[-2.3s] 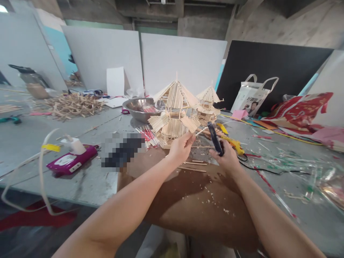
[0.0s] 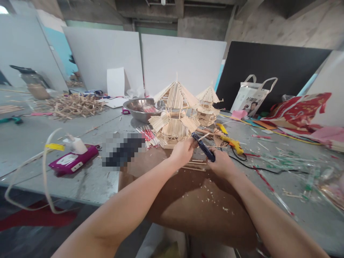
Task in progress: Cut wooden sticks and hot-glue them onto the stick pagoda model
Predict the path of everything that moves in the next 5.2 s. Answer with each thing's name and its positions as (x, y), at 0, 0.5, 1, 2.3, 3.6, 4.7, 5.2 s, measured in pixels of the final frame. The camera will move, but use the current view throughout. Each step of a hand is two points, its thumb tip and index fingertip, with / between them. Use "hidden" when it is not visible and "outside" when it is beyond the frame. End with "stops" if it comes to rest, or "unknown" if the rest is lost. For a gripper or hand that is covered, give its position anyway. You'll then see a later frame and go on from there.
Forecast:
blue-handled cutting pliers: (204, 148) (206, 147) (208, 148) (210, 149) (219, 151) stops
long wooden stick: (198, 140) (202, 141) (205, 142) (204, 147) (185, 154) (186, 162) (186, 162)
left hand: (196, 143)/(196, 146) (198, 144)/(197, 150) (201, 145)/(199, 152) (203, 147)/(202, 155) (198, 152)/(194, 155) (198, 156)/(194, 160) (200, 154)/(198, 156)
right hand: (208, 160)/(206, 154) (208, 160)/(206, 151) (210, 161)/(205, 148) (213, 161)/(207, 144) (206, 152)/(202, 147) (210, 151)/(204, 146) (206, 154)/(206, 138)

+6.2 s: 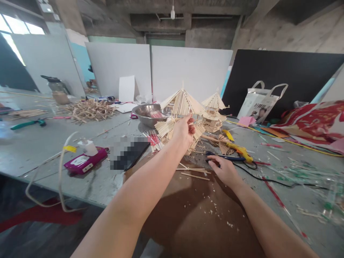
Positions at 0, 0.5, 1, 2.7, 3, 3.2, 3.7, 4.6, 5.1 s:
yellow hot glue gun: (241, 150) (241, 150) (241, 150) (237, 149) (243, 144) (247, 140) (230, 145) (221, 154) (223, 153)
short cut wooden stick piece: (190, 115) (190, 113) (191, 113) (201, 147) stops
left hand: (192, 114)/(192, 117) (191, 113)/(191, 115) (191, 113)/(192, 115) (199, 152)/(197, 156) (199, 153)/(197, 157) (199, 153)/(197, 157) (197, 153)/(195, 156) (196, 152)/(194, 153) (196, 151)/(194, 153)
right hand: (211, 163)/(207, 159) (210, 163)/(207, 160) (210, 163)/(206, 160) (242, 148)/(246, 154) unknown

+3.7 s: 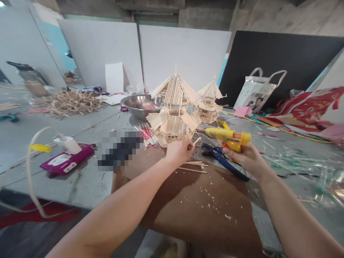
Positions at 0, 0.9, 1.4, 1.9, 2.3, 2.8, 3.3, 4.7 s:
yellow hot glue gun: (228, 137) (219, 147) (221, 145) (223, 143) (227, 139) (227, 139) (227, 139) (207, 100)
short cut wooden stick piece: (196, 141) (196, 140) (196, 140) (195, 140) (196, 140) (185, 109) (185, 104) (183, 113)
left hand: (193, 146)/(191, 149) (191, 145)/(189, 147) (191, 145)/(189, 146) (191, 145)/(189, 146) (193, 145)/(191, 147) (189, 114)/(185, 120) (187, 104)/(186, 109) (186, 117)/(182, 125)
right hand: (223, 150)/(223, 148) (215, 158)/(213, 149) (217, 156)/(214, 148) (218, 153)/(218, 146) (220, 147)/(221, 144) (220, 147)/(221, 145) (218, 150)/(221, 145) (203, 111)/(205, 112)

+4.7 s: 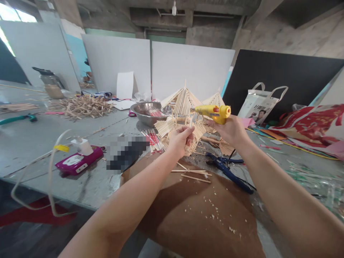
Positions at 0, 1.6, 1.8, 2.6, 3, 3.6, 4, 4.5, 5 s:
yellow hot glue gun: (214, 113) (224, 116) (233, 127) (233, 136) (234, 137) (234, 139) (233, 140) (233, 139) (237, 139)
short cut wooden stick piece: (191, 123) (192, 118) (192, 115) stops
left hand: (194, 127)/(190, 134) (195, 120)/(191, 126) (196, 117)/(192, 122) (194, 114)/(193, 118) (194, 114)/(193, 117) (194, 113)/(194, 117) (191, 113)/(193, 118) (188, 115)/(195, 120) (201, 143)/(204, 141)
right hand: (210, 122)/(212, 123) (216, 125)/(217, 127) (222, 136)/(223, 136) (222, 146)/(223, 144) (223, 147)/(224, 144) (223, 148)/(223, 144) (223, 148)/(223, 144) (222, 149)/(222, 146) (226, 148)/(228, 148)

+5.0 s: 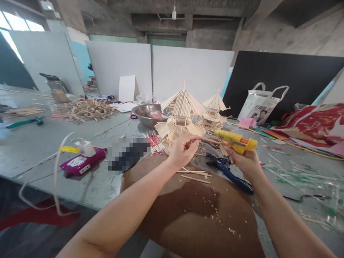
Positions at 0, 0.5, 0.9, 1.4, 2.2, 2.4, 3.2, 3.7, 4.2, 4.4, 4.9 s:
yellow hot glue gun: (236, 140) (234, 141) (235, 141) (234, 141) (238, 139) (240, 140) (239, 151) (239, 152) (242, 143) (242, 143) (240, 144)
long wooden stick: (187, 172) (187, 172) (187, 172) (187, 172) (187, 172) (187, 172) (187, 172) (189, 175) (189, 156) (191, 135) (193, 132)
left hand: (199, 144)/(202, 141) (194, 132)/(189, 146) (191, 120)/(188, 124) (191, 118)/(183, 126) unknown
right hand: (225, 148)/(227, 149) (224, 149)/(225, 149) (223, 149)/(225, 148) (223, 149)/(224, 148) (228, 147)/(230, 149) (232, 147)/(234, 150) (240, 152)/(242, 155) (239, 154)/(244, 159) (244, 148)/(245, 151) (240, 149)/(242, 152) (238, 149)/(240, 152)

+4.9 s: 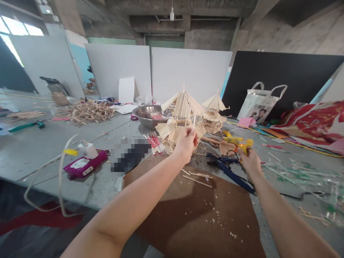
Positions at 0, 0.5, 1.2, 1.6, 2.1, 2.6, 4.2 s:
blue-handled cutting pliers: (226, 168) (226, 168) (226, 168) (226, 168) (226, 168) (226, 168) (239, 140)
yellow hot glue gun: (240, 143) (239, 142) (238, 143) (238, 143) (238, 142) (243, 142) (244, 156)
long wooden stick: (193, 132) (193, 133) (192, 133) (191, 132) (191, 132) (191, 132) (197, 148)
left hand: (195, 130)/(194, 132) (195, 127)/(195, 128) (193, 124)/(195, 123) (193, 122)/(195, 122) (191, 119)/(194, 128) (192, 121)/(192, 131) (201, 145)/(196, 157)

